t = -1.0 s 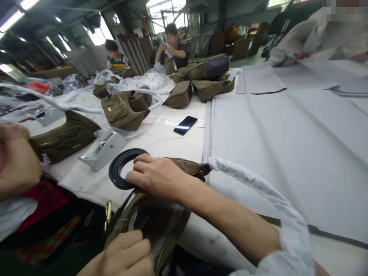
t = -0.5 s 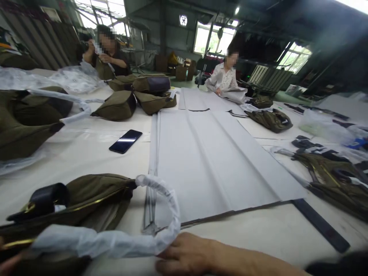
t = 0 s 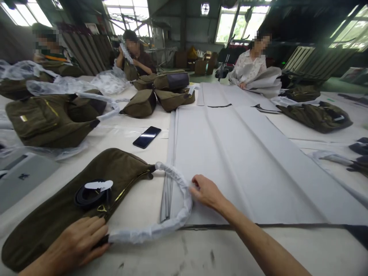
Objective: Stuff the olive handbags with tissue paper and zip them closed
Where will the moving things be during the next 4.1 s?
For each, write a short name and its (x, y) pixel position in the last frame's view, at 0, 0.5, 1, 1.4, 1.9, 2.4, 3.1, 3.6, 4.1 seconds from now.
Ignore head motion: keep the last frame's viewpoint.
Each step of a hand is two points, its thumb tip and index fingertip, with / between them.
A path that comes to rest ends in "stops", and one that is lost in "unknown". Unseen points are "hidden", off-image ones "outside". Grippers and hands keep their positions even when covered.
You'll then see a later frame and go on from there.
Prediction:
olive handbag with white-wrapped handle: (66, 219) (63, 201) stops
coiled black strap: (61, 194) (70, 187) (70, 187) (70, 187) (70, 187) (70, 187) (70, 187) hidden hidden
white tissue paper sheet: (247, 165) (247, 165) (244, 170) (236, 164) (230, 156) (221, 151) (227, 146) (192, 160) (197, 155)
right hand: (193, 190)/(195, 184) (198, 187)/(196, 186) (193, 183)/(192, 184) (198, 181)/(198, 183) (186, 167)/(186, 168) (181, 162)/(184, 159) (192, 157)/(193, 159) (225, 154)/(226, 149) (229, 155)/(229, 152)

